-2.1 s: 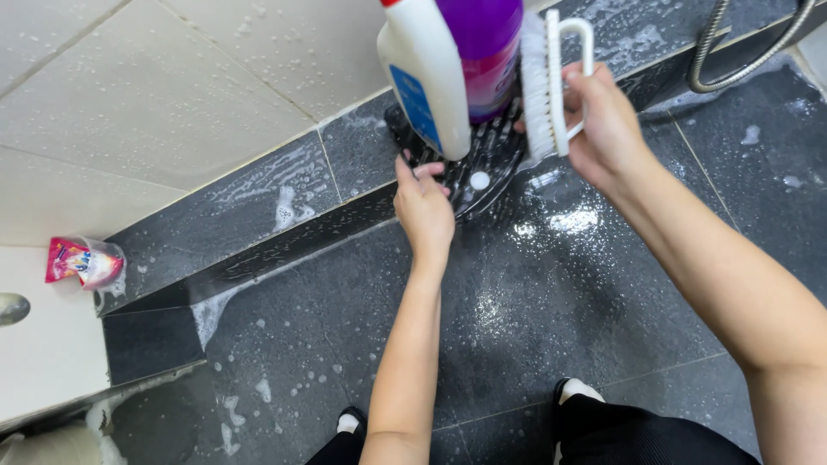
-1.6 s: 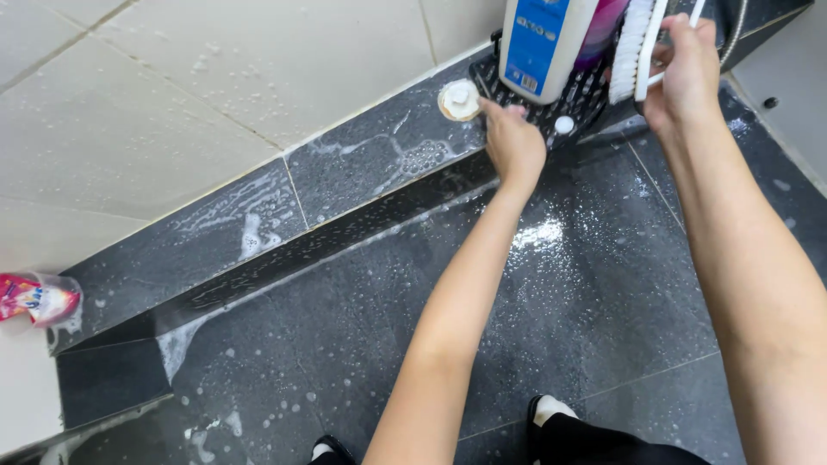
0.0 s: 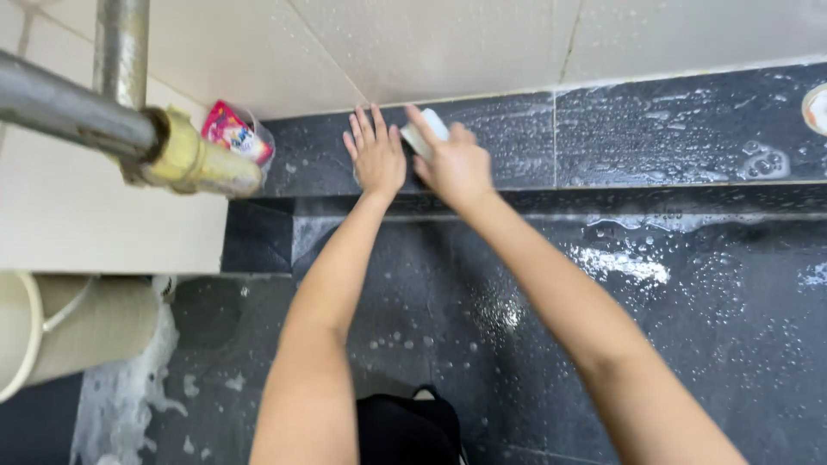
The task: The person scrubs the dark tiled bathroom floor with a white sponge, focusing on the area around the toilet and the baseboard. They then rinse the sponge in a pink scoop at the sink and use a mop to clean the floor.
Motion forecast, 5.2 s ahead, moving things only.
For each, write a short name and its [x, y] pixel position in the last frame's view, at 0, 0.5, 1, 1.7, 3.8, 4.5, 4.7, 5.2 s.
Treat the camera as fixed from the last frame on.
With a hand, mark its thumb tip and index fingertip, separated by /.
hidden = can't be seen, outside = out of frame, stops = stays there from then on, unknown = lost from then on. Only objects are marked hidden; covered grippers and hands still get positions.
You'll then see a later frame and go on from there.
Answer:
white scrub brush: [425, 130] [527, 100] [542, 117] [573, 102] hidden outside hidden hidden
left hand: [393, 133]/[369, 109] [393, 139]/[374, 118] [345, 156]/[319, 133] [409, 149]/[369, 126] [676, 176]/[696, 129] [675, 148]/[657, 97] [673, 181]/[640, 150] unknown
right hand: [426, 158]/[418, 105] [531, 126]/[551, 65] [559, 143]/[586, 89] [572, 130]/[593, 75] unknown

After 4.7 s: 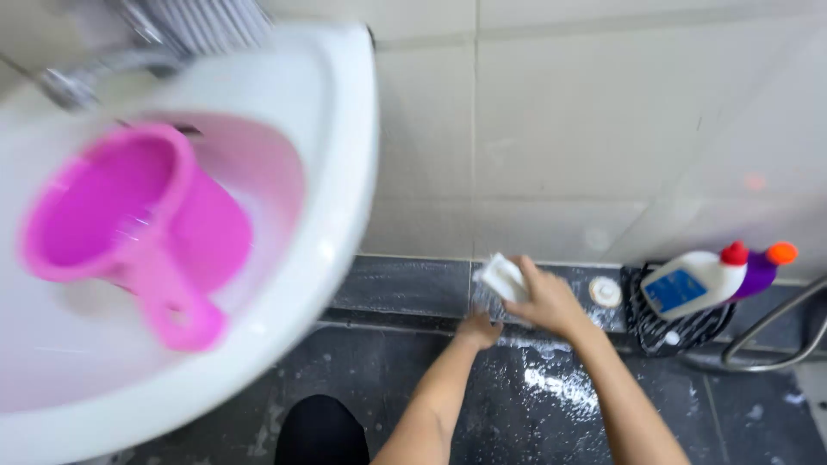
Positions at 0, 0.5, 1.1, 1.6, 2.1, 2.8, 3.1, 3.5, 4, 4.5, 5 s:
white scrub brush: [501, 279] [447, 89] hidden outside outside outside stops
blue cleaning cloth: hidden [69, 189] [69, 189] [69, 189] [69, 189] [219, 232] outside [118, 137] [41, 133] [107, 181] outside
chrome faucet handle: [145, 32] [145, 32] [145, 32] [145, 32] outside outside stops
left hand: [499, 321]/[486, 299] [534, 410]/[525, 392] outside outside [9, 23]/outside [13, 82]/[36, 88] [71, 107]/[129, 127] [222, 158]/[247, 170] [106, 149]/[118, 141] [149, 207]/[166, 204] outside
right hand: [506, 301]/[511, 257] [528, 263]/[564, 157] outside outside outside [210, 230]/[222, 232] outside outside outside [14, 124]/[22, 104] outside

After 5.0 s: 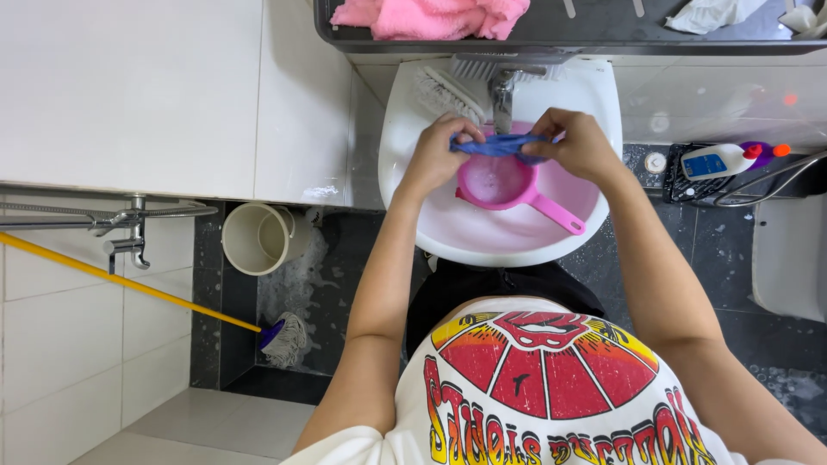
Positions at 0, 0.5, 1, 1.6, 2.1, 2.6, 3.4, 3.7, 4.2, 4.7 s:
blue cleaning cloth: [499, 146] [487, 172] [490, 160] [506, 141] [498, 147] [480, 181] [488, 151] [484, 143] [474, 162] [423, 119]
left hand: [468, 158]/[477, 140] [484, 153]/[485, 157] [466, 126]/[490, 134] [528, 101]/[525, 127] [503, 110]/[502, 137] [468, 154]/[466, 151] [477, 125]/[492, 138] [496, 141]/[487, 121] [475, 116]/[482, 140] [415, 87]/[410, 96]
right hand: [526, 153]/[535, 140] [495, 189]/[501, 186] [515, 150]/[515, 148] [495, 173]/[496, 164] [494, 177]/[509, 173] [506, 191]/[504, 181] [514, 168]/[499, 161] [509, 153]/[510, 141] [466, 185]/[474, 178] [487, 134]/[494, 127]

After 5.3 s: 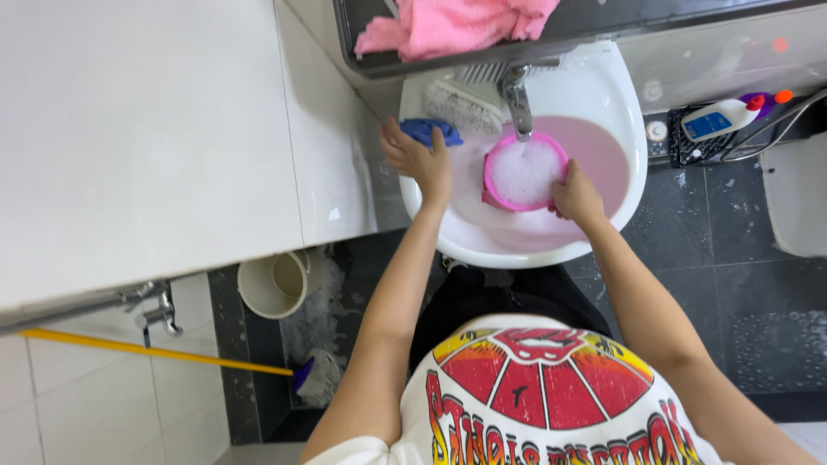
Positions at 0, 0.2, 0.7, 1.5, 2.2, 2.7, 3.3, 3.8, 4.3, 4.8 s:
pink plastic water scoop: [525, 173] [544, 174] [608, 187] outside outside outside outside outside outside outside
blue cleaning cloth: [429, 132] [449, 135] stops
chrome faucet handle: [530, 67] [530, 67] [529, 71] [566, 94] stops
left hand: [440, 129]/[388, 118] [504, 117]/[489, 85] [556, 111]/[541, 91] [815, 261]/[801, 257] outside outside outside outside outside outside
right hand: [559, 184]/[564, 170] [571, 195]/[576, 184] [621, 225]/[629, 205] outside outside outside outside outside outside outside

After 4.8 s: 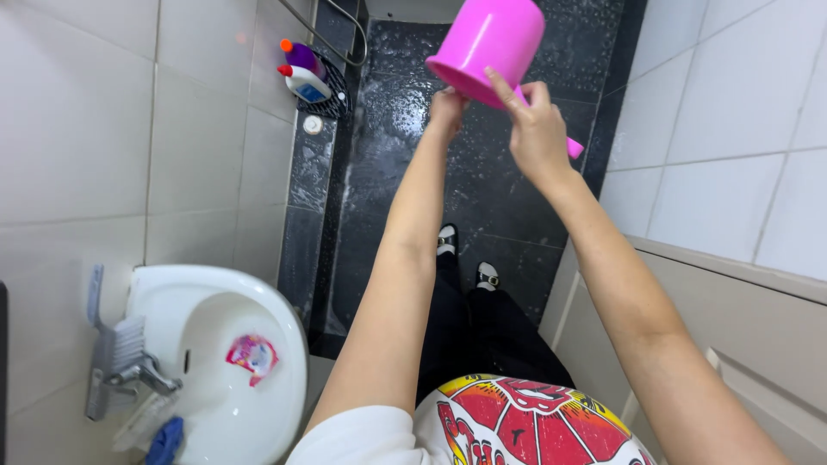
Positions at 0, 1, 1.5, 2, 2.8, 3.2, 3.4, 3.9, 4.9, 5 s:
pink plastic water scoop: [488, 46] [256, 322] [228, 356] [225, 345] [249, 311] [236, 327] [244, 311] stops
chrome faucet handle: [128, 377] [128, 377] [141, 359] [138, 338] [114, 347] stops
left hand: [462, 89]/[470, 97] [252, 334]/[249, 326] [164, 353]/[147, 351] [149, 325]/[142, 318] [273, 311]/[283, 309] [238, 348]/[229, 354] [232, 346]/[221, 349] [216, 364]/[208, 360] [217, 354]/[220, 346] [214, 353]/[217, 345]
right hand: [520, 111]/[488, 75] [314, 340]/[272, 292] [256, 360]/[240, 330] [227, 329]/[203, 320] [231, 318]/[232, 327] [239, 335]/[235, 335] [266, 327]/[271, 323] [270, 315]/[269, 312] [235, 323]/[244, 315] [247, 334]/[254, 327]

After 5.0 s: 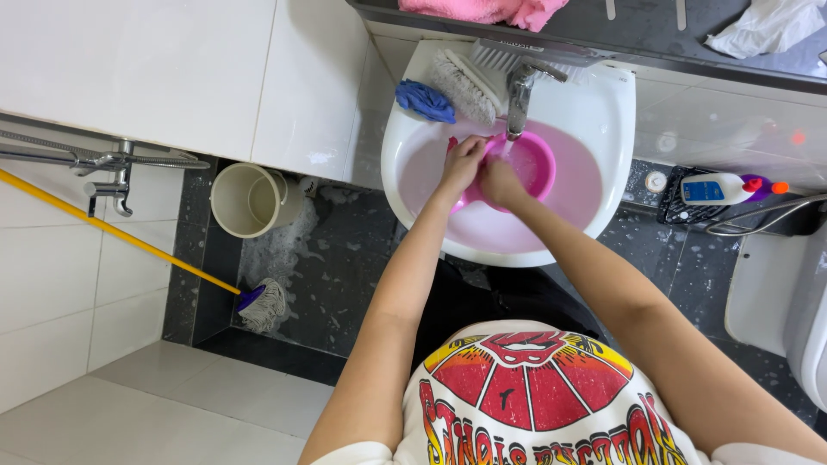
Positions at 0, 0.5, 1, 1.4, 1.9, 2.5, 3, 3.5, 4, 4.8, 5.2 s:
pink plastic water scoop: [516, 169] [516, 164] [512, 162] [508, 163] [512, 168] [507, 162] [510, 168] [558, 220] [754, 395] outside outside
chrome faucet handle: [540, 70] [540, 70] [540, 70] [540, 70] [540, 70] [540, 70] [532, 70] [531, 87] stops
left hand: [483, 142]/[487, 141] [484, 135]/[487, 135] [481, 136]/[483, 134] [472, 135]/[476, 126] [529, 138]/[529, 144] [468, 165]/[456, 164] [476, 207]/[468, 199] [515, 262]/[496, 248] [698, 397]/[682, 374] outside outside
right hand: [486, 165]/[488, 167] [489, 167]/[488, 170] [511, 181]/[499, 166] [491, 162]/[485, 162] [540, 126]/[538, 125] [538, 126]/[531, 124] [535, 107]/[536, 87] [559, 235]/[559, 221] [710, 337]/[699, 326] outside outside

